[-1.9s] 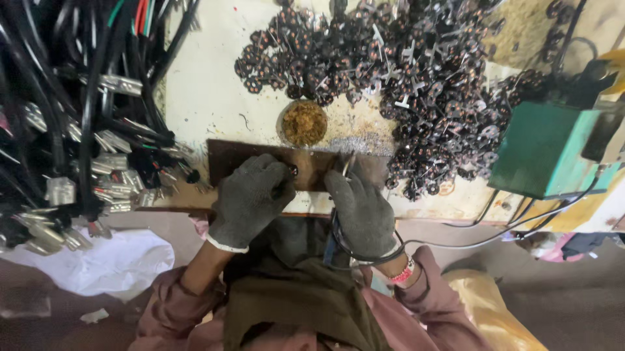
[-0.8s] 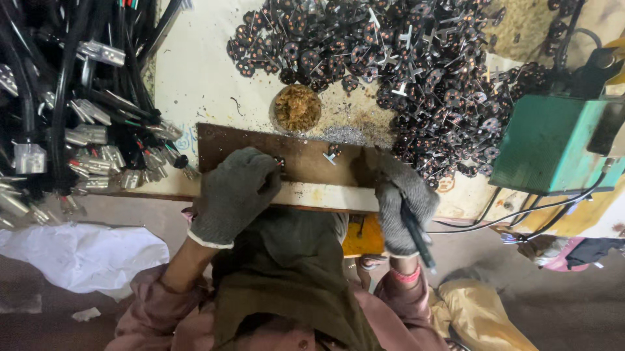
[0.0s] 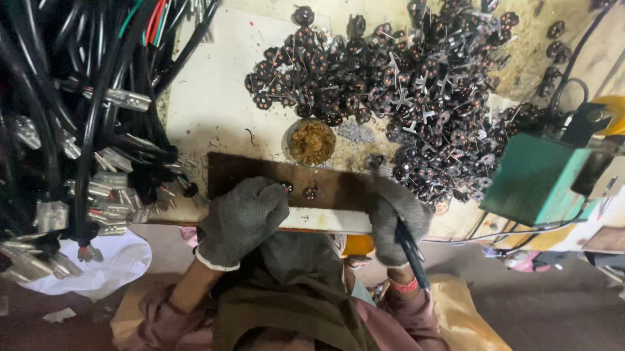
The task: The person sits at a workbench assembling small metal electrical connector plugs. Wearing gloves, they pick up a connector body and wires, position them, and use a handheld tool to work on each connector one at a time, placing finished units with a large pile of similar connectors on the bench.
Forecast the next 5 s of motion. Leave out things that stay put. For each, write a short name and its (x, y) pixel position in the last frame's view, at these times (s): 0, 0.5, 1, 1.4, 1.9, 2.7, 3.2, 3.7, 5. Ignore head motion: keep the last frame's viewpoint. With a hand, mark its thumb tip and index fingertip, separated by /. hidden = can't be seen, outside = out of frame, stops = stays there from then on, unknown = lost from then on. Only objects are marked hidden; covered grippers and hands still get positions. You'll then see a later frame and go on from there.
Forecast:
soldering iron: (403, 234) (390, 225) (357, 251) (383, 259) (339, 227) (378, 232) (374, 229) hidden (348, 245)
round black connector disc: (287, 187) (283, 192) (282, 193) (295, 200) (311, 208) hidden hidden hidden hidden
left hand: (280, 203)/(279, 196) (277, 200)/(275, 198) (277, 205)/(273, 202) (289, 210)/(286, 207) (282, 225)/(276, 204) (348, 113)/(354, 101) (547, 152)/(559, 157) (458, 234)/(475, 220) (283, 237)/(276, 228)
right hand: (381, 189)/(376, 179) (365, 187)/(388, 184) (321, 226)/(351, 216) (363, 248)/(369, 218) (321, 209)/(330, 206) (370, 213)/(374, 196) (367, 208)/(374, 197) (378, 209)/(385, 200) (327, 221)/(349, 216)

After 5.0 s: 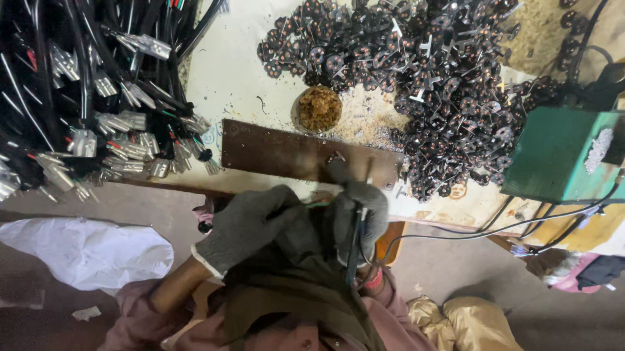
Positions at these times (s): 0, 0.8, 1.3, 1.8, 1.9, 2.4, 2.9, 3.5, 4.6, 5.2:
soldering iron: (358, 219) (351, 194) (362, 209) (363, 205) (348, 212) (358, 204) (340, 192) (375, 217) (354, 215) (357, 214)
round black connector disc: (335, 161) (335, 161) (335, 161) (335, 161) (335, 161) (335, 161) (319, 158) (322, 158) stops
black cable with colored wires: (301, 205) (293, 181) (299, 179) (301, 193) (300, 187) (305, 206) (272, 134) (223, 197) (232, 191) (227, 191)
left hand: (295, 214)/(289, 207) (290, 190)/(288, 178) (294, 196)/(297, 183) (300, 204)/(301, 189) (294, 196)/(295, 186) (301, 199)/(301, 192) (298, 120)/(289, 118) (314, 172)/(310, 166) (320, 168)/(317, 166) (320, 168)/(315, 167)
right hand: (338, 195)/(359, 189) (315, 177)/(336, 162) (321, 196)/(356, 182) (335, 197)/(351, 184) (313, 202)/(332, 187) (317, 196)/(345, 178) (311, 166)/(334, 155) (356, 201)/(356, 188) (335, 204)/(344, 191) (339, 202)/(345, 188)

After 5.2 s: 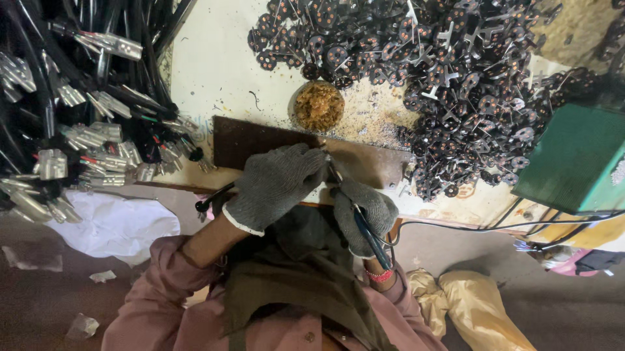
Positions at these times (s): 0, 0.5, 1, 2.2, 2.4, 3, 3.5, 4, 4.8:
soldering iron: (357, 213) (358, 212) (355, 212) (358, 215) (354, 214) (398, 206) (399, 235) (376, 193) (347, 218)
round black connector disc: (325, 154) (327, 154) (325, 153) (327, 159) (326, 157) (325, 156) (316, 164) (327, 166) (324, 161)
black cable with colored wires: (222, 191) (221, 191) (220, 192) (221, 190) (220, 190) (218, 191) (209, 192) (220, 188) (222, 200)
left hand: (320, 166)/(315, 165) (321, 168)/(317, 161) (319, 168)/(314, 165) (319, 169)/(315, 164) (320, 169)/(315, 165) (317, 164)/(317, 158) (311, 172)/(310, 168) (320, 180)/(319, 172) (320, 168)/(309, 169)
right hand: (339, 199)/(347, 186) (339, 195)/(346, 184) (338, 202)/(346, 189) (338, 199)/(346, 188) (338, 200)/(346, 188) (379, 190)/(379, 176) (379, 217)/(368, 217) (355, 171)/(360, 165) (326, 196)/(337, 190)

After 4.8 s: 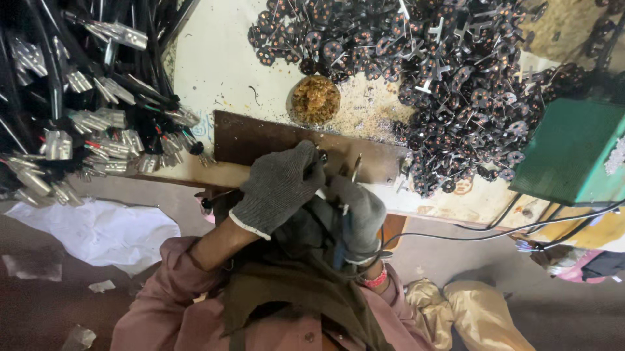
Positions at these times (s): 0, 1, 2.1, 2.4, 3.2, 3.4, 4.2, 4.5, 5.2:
soldering iron: (346, 213) (372, 206) (376, 199) (384, 201) (348, 200) (349, 196) (352, 194) (368, 191) (346, 219)
round black connector disc: (322, 157) (320, 155) (324, 150) (271, 106) (319, 163) (318, 156) (323, 158) stops
black cable with colored wires: (223, 195) (317, 183) (326, 177) (285, 140) (313, 197) (315, 178) (222, 192) stops
left hand: (319, 164)/(308, 165) (312, 188)/(317, 169) (318, 182)/(318, 176) (287, 149)/(282, 141) (312, 198)/(310, 184) (303, 181)/(310, 165) (315, 168)/(311, 160) (317, 165)/(312, 158) (317, 180)/(319, 165)
right hand: (325, 192)/(336, 185) (328, 189)/(349, 178) (332, 184)/(353, 171) (347, 181)/(378, 172) (319, 181)/(343, 166) (327, 176)/(338, 161) (325, 168)/(340, 159) (341, 192)/(344, 172) (331, 200)/(337, 196)

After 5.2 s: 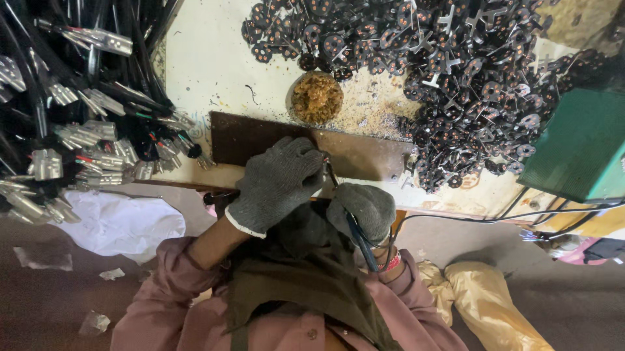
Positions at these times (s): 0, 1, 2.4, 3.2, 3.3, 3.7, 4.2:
soldering iron: (350, 216) (354, 214) (352, 210) (381, 193) (400, 200) (393, 197) (377, 184)
round black connector disc: (325, 157) (327, 161) (327, 155) (298, 149) stops
black cable with colored wires: (224, 197) (222, 197) (222, 196) (203, 199) stops
left hand: (320, 178)/(321, 163) (322, 164)/(315, 159) (322, 165)/(316, 160) (290, 155)/(284, 156) stops
right hand: (334, 197)/(340, 194) (336, 193)/(345, 188) (336, 192)/(345, 185) (372, 193)/(369, 185) (383, 154)/(394, 151) (368, 159)/(385, 152) (356, 157)/(370, 147)

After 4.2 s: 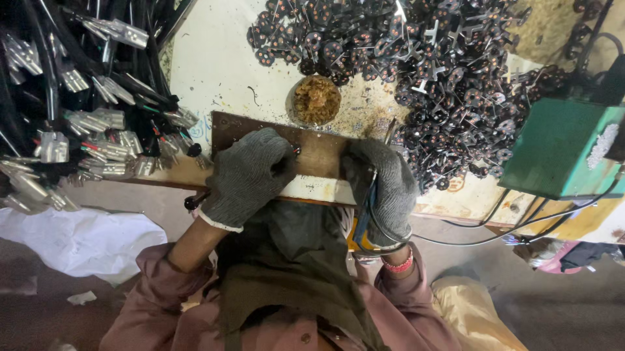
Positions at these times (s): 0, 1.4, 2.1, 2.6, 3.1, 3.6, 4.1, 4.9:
soldering iron: (371, 185) (382, 199) (382, 187) (377, 184) (355, 210) (365, 200) (364, 198) (352, 217)
round black connector disc: (296, 149) (308, 181) hidden hidden hidden hidden hidden hidden
black cable with colored wires: (200, 198) (278, 188) hidden hidden hidden hidden hidden hidden
black cable with colored wires: hidden hidden hidden hidden (300, 200) (305, 185) (304, 177) (301, 181)
left hand: (290, 156)/(281, 158) (270, 195)/(273, 172) (101, 48)/outside (35, 72)/outside (302, 220)/(303, 190) (298, 194)/(297, 182) (297, 187)/(294, 176) (299, 195)/(303, 182)
right hand: (350, 161)/(364, 150) (362, 172)/(381, 168) (363, 166)/(371, 158) (357, 160)/(367, 153) (356, 176)/(364, 171) (331, 187)/(351, 172) (325, 182)/(355, 173) (317, 194)/(336, 180)

